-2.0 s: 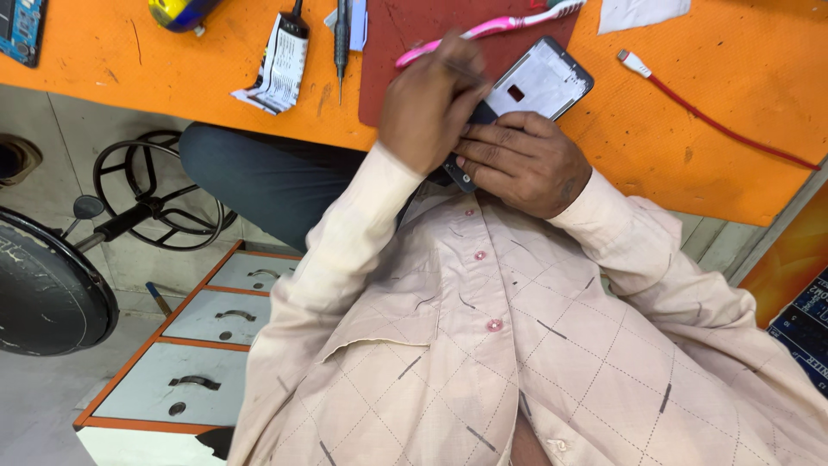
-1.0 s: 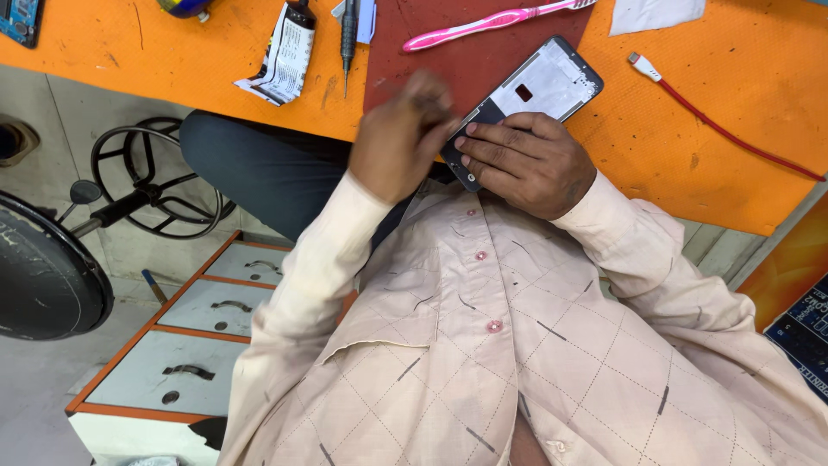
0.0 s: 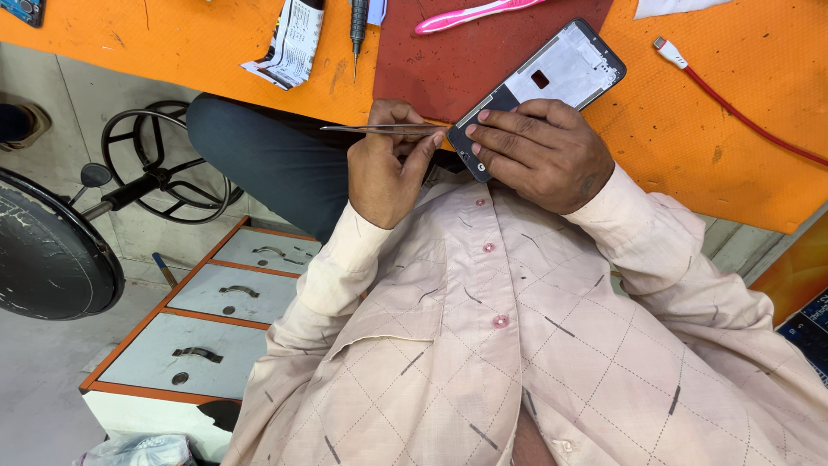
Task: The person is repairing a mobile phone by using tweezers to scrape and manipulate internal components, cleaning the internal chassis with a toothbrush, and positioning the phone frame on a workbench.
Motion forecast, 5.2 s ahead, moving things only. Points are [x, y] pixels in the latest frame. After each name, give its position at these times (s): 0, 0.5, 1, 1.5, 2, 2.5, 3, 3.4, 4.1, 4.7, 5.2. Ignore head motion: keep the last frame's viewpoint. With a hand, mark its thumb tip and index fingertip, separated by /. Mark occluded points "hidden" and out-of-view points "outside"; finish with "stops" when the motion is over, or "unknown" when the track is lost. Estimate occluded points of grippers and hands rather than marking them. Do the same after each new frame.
black and silver phone frame: [536, 100] [536, 102] [539, 104] [537, 103] [540, 106] [539, 108] [538, 108] [537, 107] [555, 100] [563, 97] [559, 112]
metal tweezers: [384, 128] [402, 128] [411, 128] [426, 103] [436, 85] [439, 90] [490, 55] [430, 104] [397, 131] [431, 148] [416, 117]
left hand: [437, 133]/[416, 119] [447, 129]/[426, 117] [453, 127]/[437, 117] [459, 120]/[441, 106] [472, 108]/[457, 95] [482, 102]/[469, 86] [518, 68]/[509, 52] [460, 118]/[446, 103] [448, 126]/[435, 109] [462, 119]/[446, 115] [460, 107]/[445, 101]
right hand: [487, 154]/[481, 147] [485, 156]/[485, 152] [489, 156]/[487, 152] [489, 157]/[486, 152] [491, 159]/[486, 155] [490, 158]/[486, 154] [495, 162]/[480, 152] [492, 162]/[486, 158] [499, 140]/[492, 136] [497, 142]/[494, 130] [487, 148]/[489, 133]

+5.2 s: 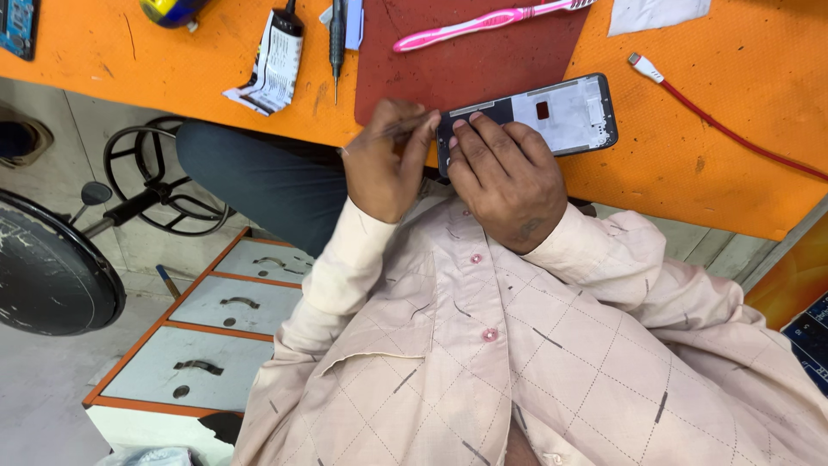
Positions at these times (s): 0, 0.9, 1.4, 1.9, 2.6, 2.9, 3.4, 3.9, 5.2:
black and silver phone frame: [527, 126] [523, 124] [522, 119] [524, 121] [522, 121] [523, 117] [520, 108] [521, 106] [507, 120]
metal tweezers: [391, 133] [382, 98] [392, 104] [397, 98] [392, 108] [370, 109] [376, 126] [376, 108] [399, 125]
right hand: [460, 162]/[461, 147] [454, 164]/[455, 149] [454, 163]/[457, 152] [456, 161]/[458, 151] [455, 161]/[459, 152] [459, 157]/[462, 150] [459, 157]/[465, 157] [463, 158]/[467, 156] [465, 171]/[471, 174]

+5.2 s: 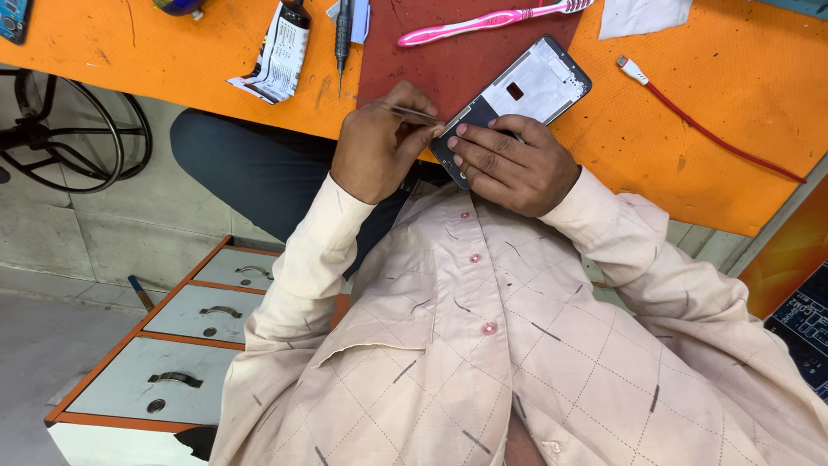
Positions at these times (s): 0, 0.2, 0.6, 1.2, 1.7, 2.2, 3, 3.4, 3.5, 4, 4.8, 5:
black and silver phone frame: [511, 113] [509, 114] [510, 116] [515, 112] [516, 112] [518, 112] [519, 110] [521, 111] [521, 110] [523, 111] stops
metal tweezers: [406, 113] [460, 72] [421, 111] [364, 159] [390, 190] [400, 192] [400, 195] [398, 184] [390, 181] [393, 176] [436, 135] [499, 82]
left hand: [443, 125]/[430, 111] [486, 84]/[473, 67] [450, 121]/[437, 107] [415, 141]/[406, 130] [426, 150]/[411, 149] [430, 146]/[418, 149] [430, 146]/[416, 151] [433, 139]/[426, 141] [428, 140]/[420, 141] [439, 133]/[431, 133] [483, 103]/[475, 96] [540, 64]/[529, 59]

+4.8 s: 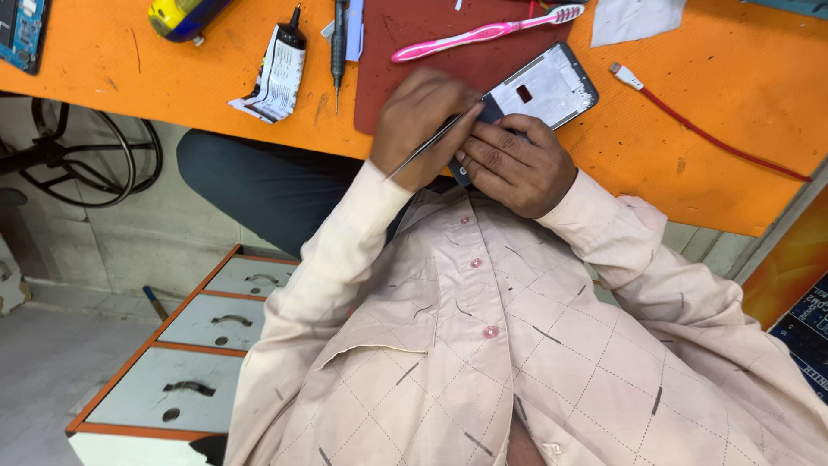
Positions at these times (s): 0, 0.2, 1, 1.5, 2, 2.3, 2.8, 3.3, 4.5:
black and silver phone frame: [520, 114] [522, 116] [470, 163] [494, 161] [495, 156] [495, 155] [499, 158] stops
metal tweezers: [431, 141] [491, 87] [319, 170] [379, 144] [403, 147] [407, 150] [403, 119] [429, 114] [459, 77]
left hand: [476, 108]/[468, 101] [531, 67]/[520, 62] [386, 141]/[373, 129] [429, 125]/[413, 117] [441, 114]/[427, 114] [441, 114]/[427, 114] [447, 102]/[436, 100] [464, 100]/[453, 96] [504, 88]/[493, 82]
right hand: [472, 161]/[465, 154] [474, 162]/[468, 156] [470, 217]/[465, 216] [519, 205]/[486, 190] [514, 214]/[482, 191] [513, 217]/[483, 191] [513, 205]/[487, 179] stops

